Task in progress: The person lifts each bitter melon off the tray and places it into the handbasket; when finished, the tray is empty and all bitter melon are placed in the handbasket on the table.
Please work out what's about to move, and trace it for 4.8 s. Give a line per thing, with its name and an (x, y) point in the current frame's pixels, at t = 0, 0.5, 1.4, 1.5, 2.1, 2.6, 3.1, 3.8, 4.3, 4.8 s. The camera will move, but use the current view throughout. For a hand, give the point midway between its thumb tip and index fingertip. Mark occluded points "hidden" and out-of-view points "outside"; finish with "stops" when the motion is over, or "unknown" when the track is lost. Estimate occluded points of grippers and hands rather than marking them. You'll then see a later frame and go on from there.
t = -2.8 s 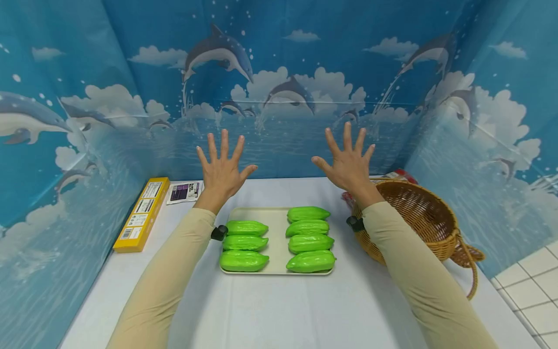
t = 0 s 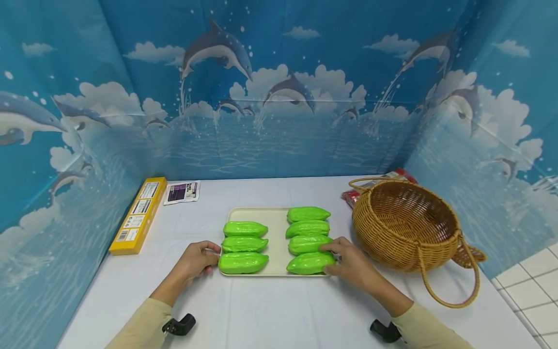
green bitter melon: (311, 263) (310, 263) (311, 262) (311, 261) (312, 256) (317, 253) (343, 241) (390, 190) (400, 182) (404, 195)
right hand: (330, 259) (328, 260) (327, 259) (328, 258) (329, 257) (331, 254) (356, 241) (404, 189) (408, 178) (411, 190)

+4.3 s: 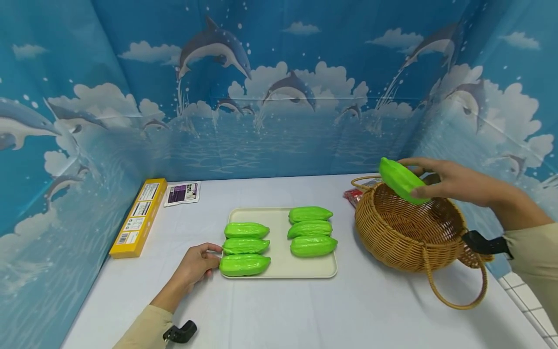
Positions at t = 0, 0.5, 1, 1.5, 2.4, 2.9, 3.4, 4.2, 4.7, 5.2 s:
green bitter melon: (404, 181) (408, 194) (406, 215) (398, 226) hidden hidden hidden hidden hidden hidden
right hand: (413, 177) (415, 189) (409, 209) (397, 218) (391, 226) (388, 228) (388, 226) (439, 162) (438, 172) (393, 194)

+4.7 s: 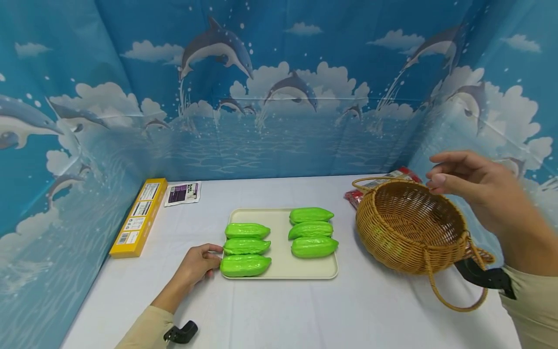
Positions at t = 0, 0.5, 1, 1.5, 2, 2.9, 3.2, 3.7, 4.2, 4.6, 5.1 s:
green bitter melon: (315, 246) (315, 246) (315, 246) (315, 246) (314, 247) (313, 248) (313, 249) (309, 251) (305, 253) (306, 254) (311, 251)
right hand: (439, 172) (396, 193) (347, 211) (328, 231) (323, 238) (323, 246) (322, 247) (319, 251) (316, 254) (317, 254) (320, 251)

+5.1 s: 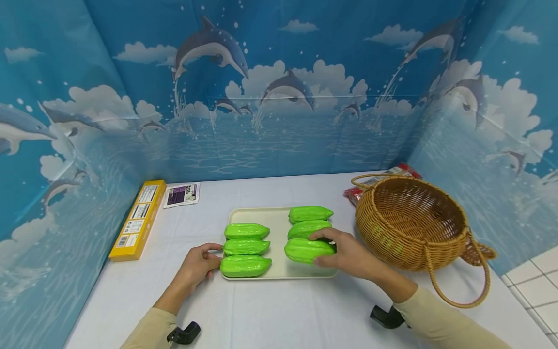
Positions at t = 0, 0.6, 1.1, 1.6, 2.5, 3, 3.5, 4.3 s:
green bitter melon: (310, 250) (323, 245) (344, 218) (373, 188) (409, 175) (414, 185) (409, 201) (399, 220)
right hand: (319, 251) (332, 246) (353, 217) (383, 186) (415, 164) (417, 173) (411, 188) (398, 210)

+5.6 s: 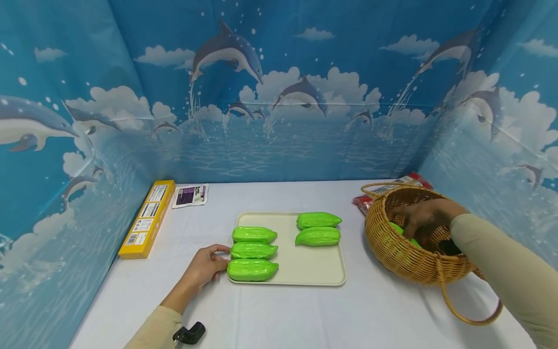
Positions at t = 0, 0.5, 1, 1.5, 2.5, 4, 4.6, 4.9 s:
right hand: (404, 227) (414, 206) (432, 189) (391, 198) (338, 228) (331, 237) stops

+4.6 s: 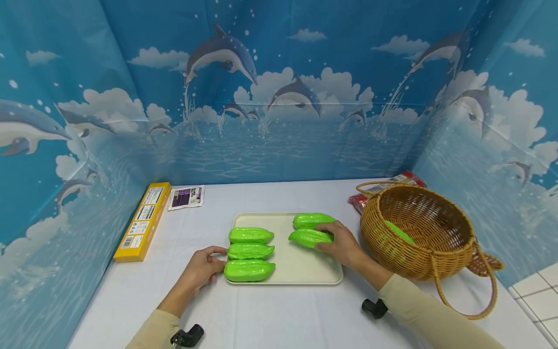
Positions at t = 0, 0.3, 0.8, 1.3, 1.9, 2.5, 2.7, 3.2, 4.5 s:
green bitter melon: (311, 238) (311, 236) (314, 234) (330, 218) (366, 199) (408, 180) (418, 178) (431, 191) (407, 217)
right hand: (325, 237) (324, 236) (326, 233) (340, 215) (377, 193) (416, 173) (425, 168) (435, 179) (409, 208)

